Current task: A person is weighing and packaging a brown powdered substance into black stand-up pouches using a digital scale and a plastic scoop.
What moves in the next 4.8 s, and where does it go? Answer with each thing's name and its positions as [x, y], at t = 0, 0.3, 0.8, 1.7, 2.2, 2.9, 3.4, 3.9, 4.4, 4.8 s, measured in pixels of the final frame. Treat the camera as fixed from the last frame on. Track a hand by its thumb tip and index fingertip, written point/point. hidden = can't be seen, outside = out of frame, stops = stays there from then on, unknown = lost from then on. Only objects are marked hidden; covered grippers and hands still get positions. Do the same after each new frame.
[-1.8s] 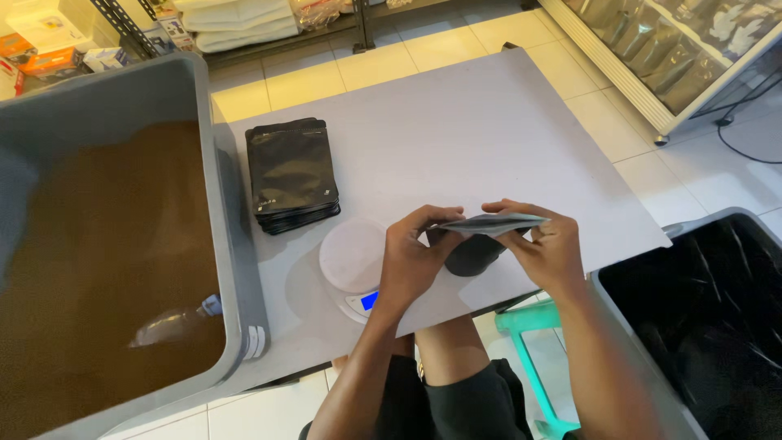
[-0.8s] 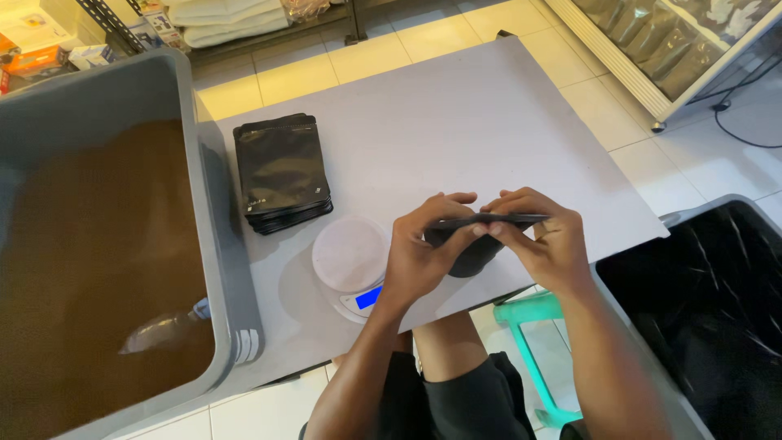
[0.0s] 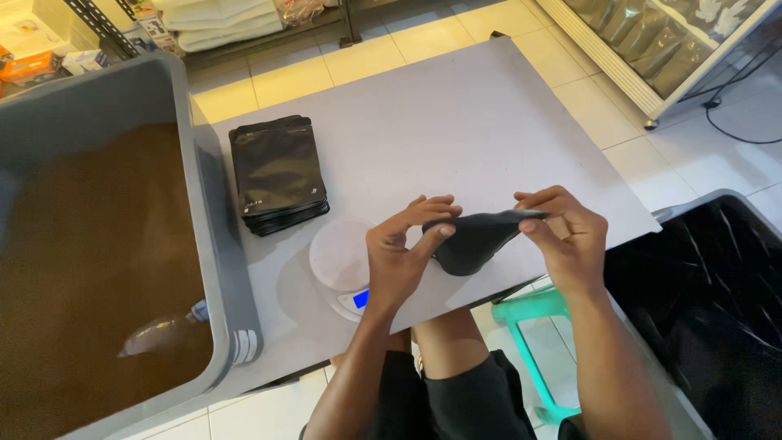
filled black stand-up pouch: [474, 238] [471, 241] [477, 237] [517, 234] [700, 301] [778, 390] [721, 373] [732, 340] [739, 324] [740, 323]
left hand: [458, 229]/[452, 217] [469, 230]/[459, 214] [490, 224]/[486, 215] [505, 219]/[509, 212] [726, 274]/[744, 266] outside [713, 335]/[743, 312] [717, 336]/[723, 316] [726, 337]/[734, 309] [755, 308]/[772, 278]
right hand: [517, 220]/[520, 217] [505, 224]/[512, 215] [501, 222]/[506, 214] [513, 258]/[521, 225] [671, 319]/[733, 283] [749, 400]/outside [751, 377]/[745, 367] [725, 360]/[757, 353] [728, 345]/[765, 352] [769, 326]/outside

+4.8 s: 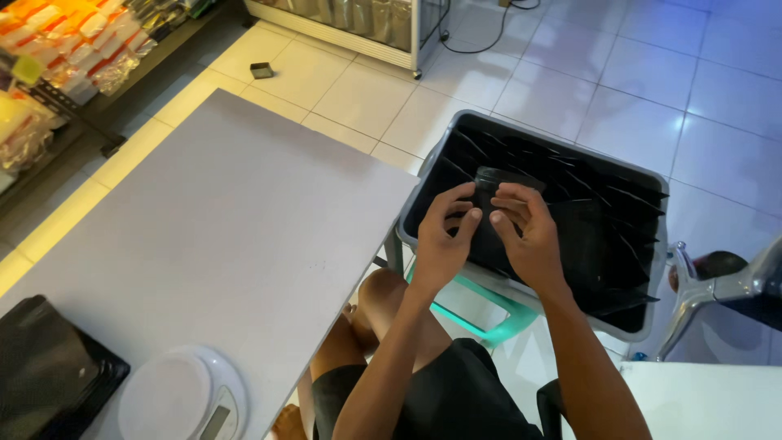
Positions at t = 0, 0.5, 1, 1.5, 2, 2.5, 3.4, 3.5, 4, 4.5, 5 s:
black stand-up pouch with silver lining: [37, 367] [37, 367] [37, 367] [38, 356] outside [133, 319] [150, 325] [145, 332] [150, 325] [183, 320] [155, 312]
left hand: [473, 209]/[470, 182] [315, 259]/[307, 236] [90, 420]/[81, 399] outside outside outside [145, 380]/[118, 358] [150, 377]/[124, 358] [209, 347]/[145, 351] [207, 345]/[144, 338] [200, 335]/[130, 332]
right hand: [494, 211]/[502, 185] [335, 258]/[329, 231] [133, 361]/[122, 332] [51, 410]/[27, 393] outside [150, 323]/[128, 290] [164, 401]/[141, 357] [167, 390]/[144, 354] [184, 349]/[184, 349] [214, 333]/[204, 336] [198, 320]/[190, 330]

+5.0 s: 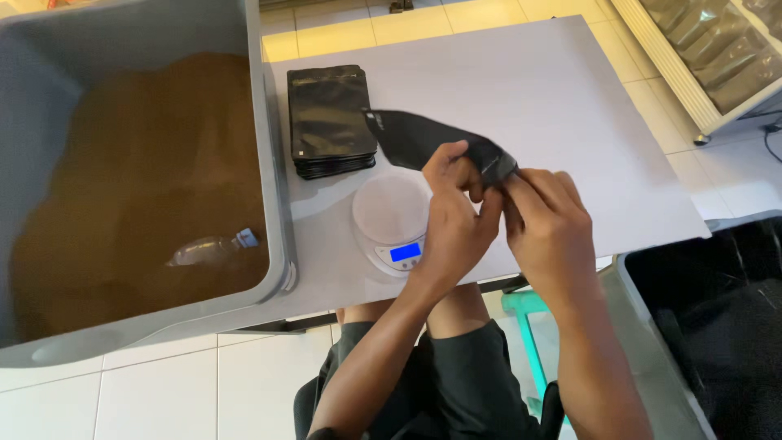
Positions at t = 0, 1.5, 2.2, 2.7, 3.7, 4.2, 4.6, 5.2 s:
black stand-up pouch with silver lining: [440, 147] [471, 173] [481, 153] [424, 157] outside outside outside outside
clear plastic bottle scoop with blue cap: [213, 251] [213, 251] [213, 251] [213, 251] [213, 251] [196, 266] [214, 272] [194, 262]
left hand: [482, 191]/[461, 147] [408, 134]/[403, 138] [450, 181]/[418, 133] [453, 180]/[445, 123] [20, 211]/outside [18, 225]/outside outside outside
right hand: [507, 180]/[501, 182] [506, 248]/[511, 203] [527, 216]/[532, 173] [525, 218]/[523, 191] [231, 237]/[207, 225] [239, 244]/[230, 241] [233, 260]/[219, 246] [216, 259]/[213, 245]

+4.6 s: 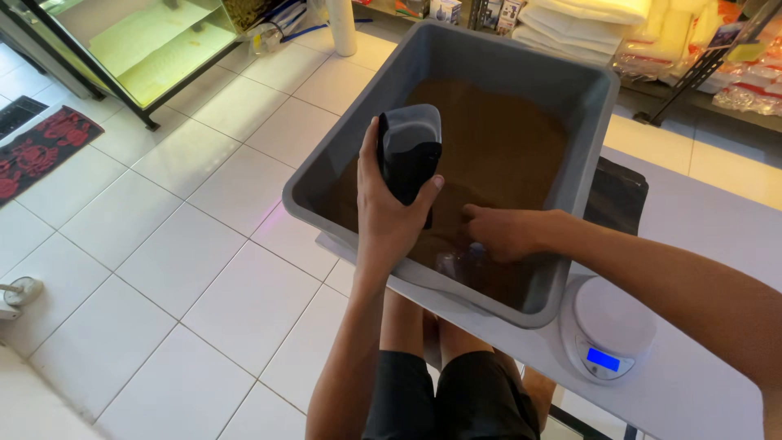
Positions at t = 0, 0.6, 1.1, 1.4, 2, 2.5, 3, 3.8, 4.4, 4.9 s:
black stand-up pouch with silver lining: [409, 159] [408, 158] [403, 154] [404, 155] [418, 181] [414, 181] [401, 171] [421, 179] [407, 169] [429, 179]
clear plastic bottle scoop with blue cap: [456, 262] [455, 248] [476, 224] [487, 201] [516, 143] [497, 104] [451, 229] [482, 107] [460, 218] [508, 117]
left hand: [438, 177]/[371, 114] [438, 176]/[372, 116] [433, 175]/[366, 118] [431, 176]/[366, 118] [444, 202]/[407, 134] [439, 201]/[400, 135] [429, 190]/[379, 125] [443, 201]/[405, 135] [432, 187]/[378, 125] [447, 203]/[411, 136]
right hand: [476, 264]/[466, 245] [473, 258]/[469, 243] [503, 218]/[473, 195] [476, 242]/[446, 234] [546, 165]/[520, 123] [539, 91]/[515, 77] [465, 246]/[451, 225] [527, 94]/[500, 83] [478, 234]/[462, 206] [547, 136]/[526, 91]

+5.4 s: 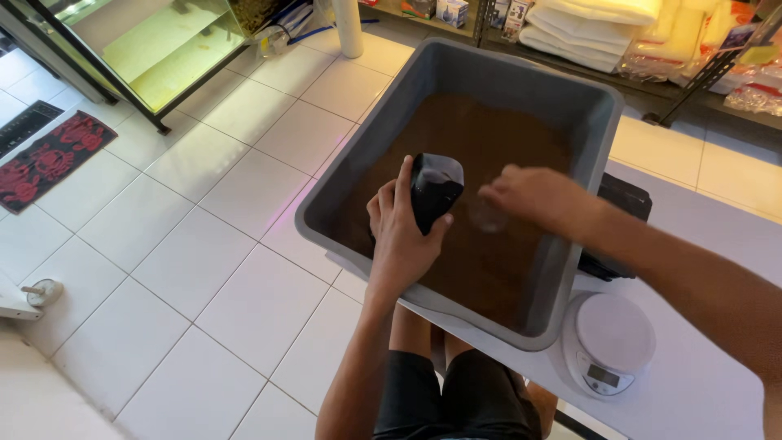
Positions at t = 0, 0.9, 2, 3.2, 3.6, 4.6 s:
clear plastic bottle scoop with blue cap: [491, 213] [502, 149] [509, 174] [470, 258] [509, 187] [483, 244]
right hand: [512, 209]/[499, 201] [543, 164]/[518, 129] [523, 184]/[516, 152] [483, 278]/[471, 262] [538, 203]/[516, 172] [518, 247]/[496, 249]

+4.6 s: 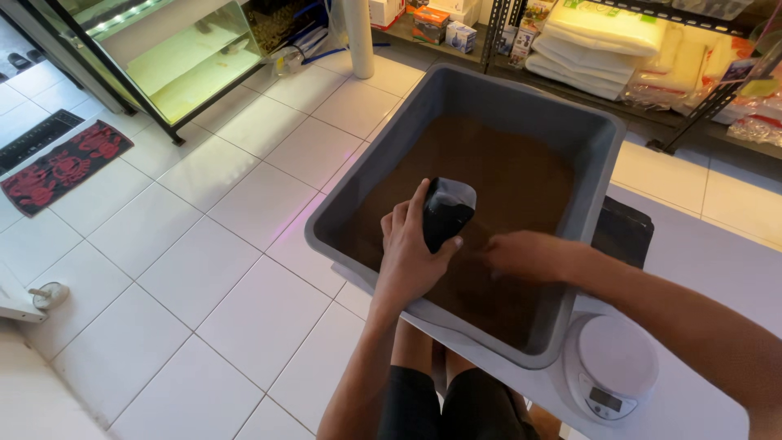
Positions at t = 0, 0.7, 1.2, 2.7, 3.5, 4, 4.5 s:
clear plastic bottle scoop with blue cap: [485, 262] [532, 191] [492, 175] [522, 165] [470, 255] [507, 218] [507, 165]
right hand: [519, 266]/[498, 267] [557, 210]/[543, 174] [527, 175]/[509, 158] [555, 189]/[537, 145] [495, 256]/[488, 258] [534, 231]/[512, 206] [541, 184]/[524, 148]

